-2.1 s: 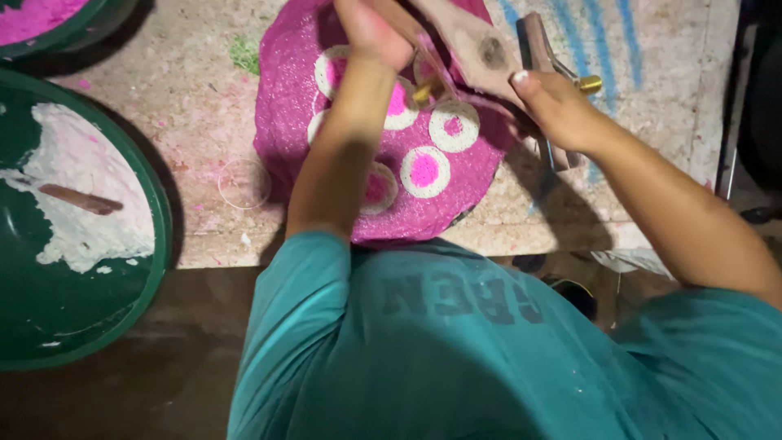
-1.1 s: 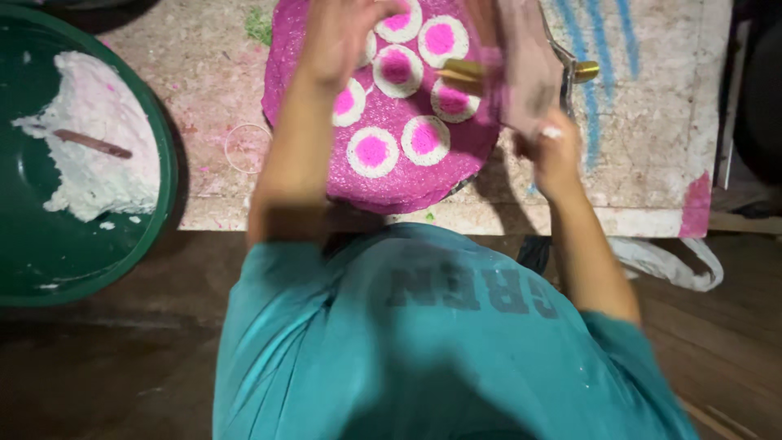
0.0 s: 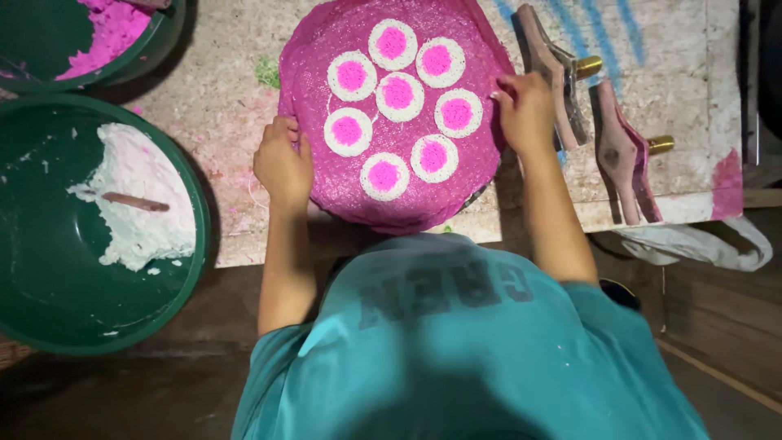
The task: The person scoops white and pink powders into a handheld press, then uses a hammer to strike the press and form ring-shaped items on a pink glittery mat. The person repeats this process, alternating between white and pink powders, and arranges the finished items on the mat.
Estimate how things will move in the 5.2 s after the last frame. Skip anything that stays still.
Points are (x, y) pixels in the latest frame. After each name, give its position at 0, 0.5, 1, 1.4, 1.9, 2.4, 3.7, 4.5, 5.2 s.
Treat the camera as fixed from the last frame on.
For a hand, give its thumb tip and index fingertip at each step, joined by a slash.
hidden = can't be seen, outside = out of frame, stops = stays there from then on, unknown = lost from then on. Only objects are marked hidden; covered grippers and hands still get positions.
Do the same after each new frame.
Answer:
pink mat with eight white-and-pink dough rounds: (398, 100) (401, 100) (400, 100) (415, 96) outside outside outside stops
left hand: (305, 136)/(296, 127) (304, 136)/(296, 128) (322, 151)/(308, 139) (341, 101)/(341, 97) outside outside (334, 165)/(297, 147) (322, 174)/(291, 148) (320, 170)/(291, 150)
right hand: (503, 97)/(507, 84) (479, 69)/(482, 50) (478, 67)/(484, 63) (520, 40)/(525, 40) outside outside (387, 179)/(371, 132) (398, 22)/outside (313, 121)/(301, 83)

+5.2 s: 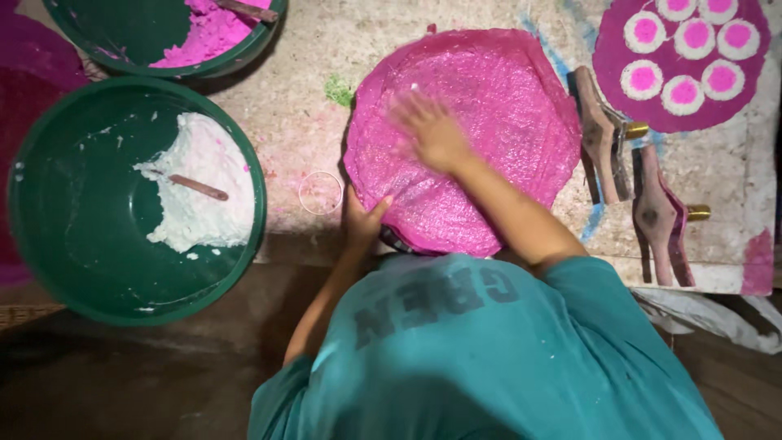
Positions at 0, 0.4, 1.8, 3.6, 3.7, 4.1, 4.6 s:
wooden hand press with brass nozzle and pink residue: (657, 218) (657, 218) (775, 156) (116, 129) (85, 81) (52, 37) (53, 42)
thin white plastic ring: (320, 193) (320, 193) (361, 198) (295, 192) stops
wooden spatula with pink dough: (247, 10) (247, 10) (247, 10) (247, 10) (247, 10) outside outside
left hand: (390, 196)/(364, 172) (399, 192)/(375, 166) (380, 219)/(376, 211) (54, 167)/(88, 158) (54, 105)/(75, 95) (25, 17)/(40, 22) (28, 21)/(37, 23)
right hand: (395, 150)/(389, 113) (456, 166)/(460, 124) (766, 176)/(752, 172) (56, 4)/outside outside outside (158, 3)/(156, 0)

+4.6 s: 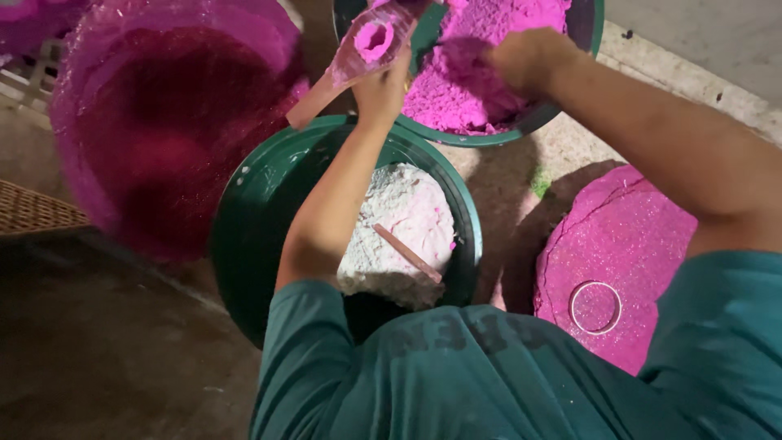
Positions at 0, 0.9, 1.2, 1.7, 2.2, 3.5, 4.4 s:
wooden hand press with brass nozzle and pink residue: (367, 53) (399, 137) (410, 160) (412, 164) (425, 169) (364, 132) (340, 31)
wooden spatula with pink dough: (486, 57) (558, 133) (566, 184) (566, 214) (578, 223) (560, 194) (504, 122)
left hand: (405, 48)/(403, 49) (435, 145)/(434, 115) (436, 168)/(431, 149) (432, 157)/(431, 126) (447, 187)/(454, 151) (404, 122)/(404, 95) (374, 47)/(363, 36)
right hand: (505, 73)/(495, 65) (582, 141)/(559, 123) (497, 192)/(477, 169) (521, 205)/(501, 181) (514, 214)/(494, 185) (560, 205)/(552, 170) (524, 151)/(509, 124)

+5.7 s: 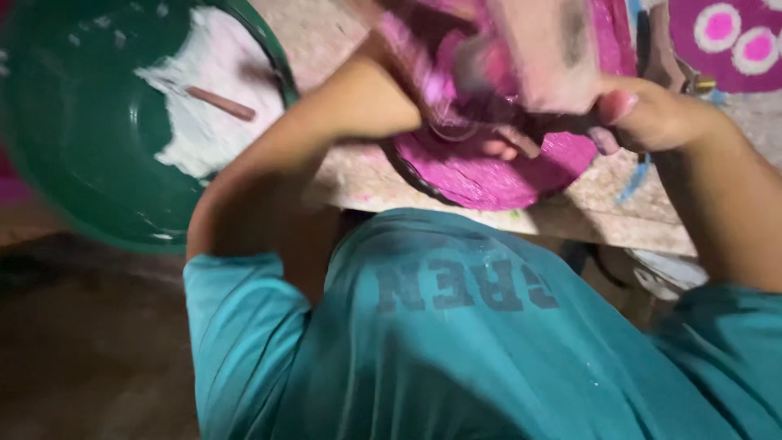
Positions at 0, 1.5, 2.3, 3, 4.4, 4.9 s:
wooden hand press with brass nozzle and pink residue: (513, 64) (550, 69) (640, 41) (741, 44) (539, 26) (518, 28)
thin white plastic ring: (453, 117) (453, 117) (453, 117) (501, 80) (591, 49) (591, 49)
right hand: (613, 122)/(536, 43) (594, 85)/(594, 107) (691, 46)/(653, 70) outside/(693, 86) (576, 28)/(594, 53) (559, 33)/(574, 65)

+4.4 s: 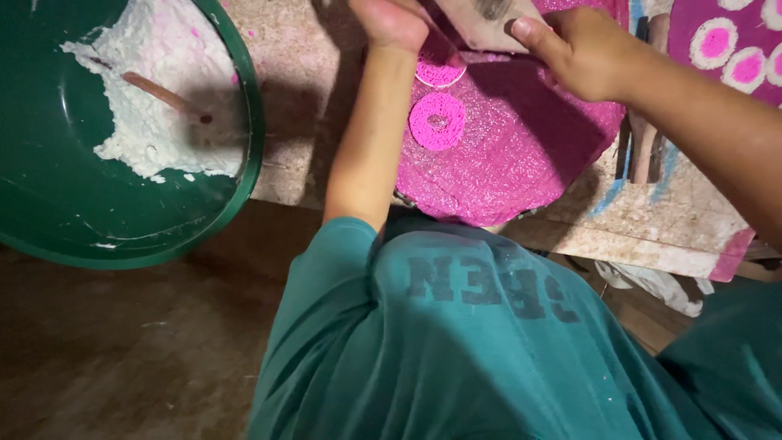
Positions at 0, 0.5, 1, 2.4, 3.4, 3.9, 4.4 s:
wooden hand press with brass nozzle and pink residue: (483, 20) (460, 18) outside (423, 299) outside outside outside
right hand: (517, 27)/(541, 57) (500, 31)/(520, 68) outside/(557, 4) (480, 302)/(473, 237) outside outside outside

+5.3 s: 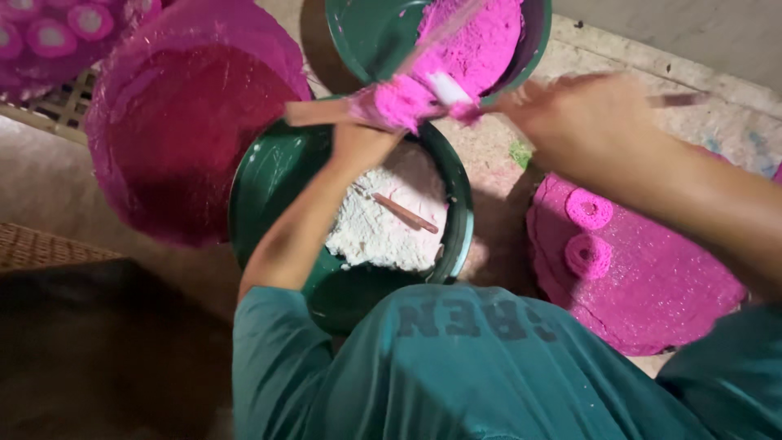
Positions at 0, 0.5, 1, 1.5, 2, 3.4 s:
wooden hand press with brass nozzle and pink residue: (385, 106) (401, 122) (387, 119) (374, 95) (363, 39) (567, 286)
wooden spatula with pink dough: (556, 105) (547, 124) (558, 129) (547, 124) (457, 108) (579, 61)
left hand: (411, 122)/(401, 96) (420, 126)/(422, 91) (410, 117)/(411, 76) (402, 92)/(395, 61) (399, 48)/(386, 0) (544, 275)/(548, 246)
right hand: (541, 125)/(507, 101) (507, 139)/(484, 115) (535, 154)/(522, 130) (529, 139)/(517, 114) (475, 128)/(466, 101) (620, 328)/(625, 326)

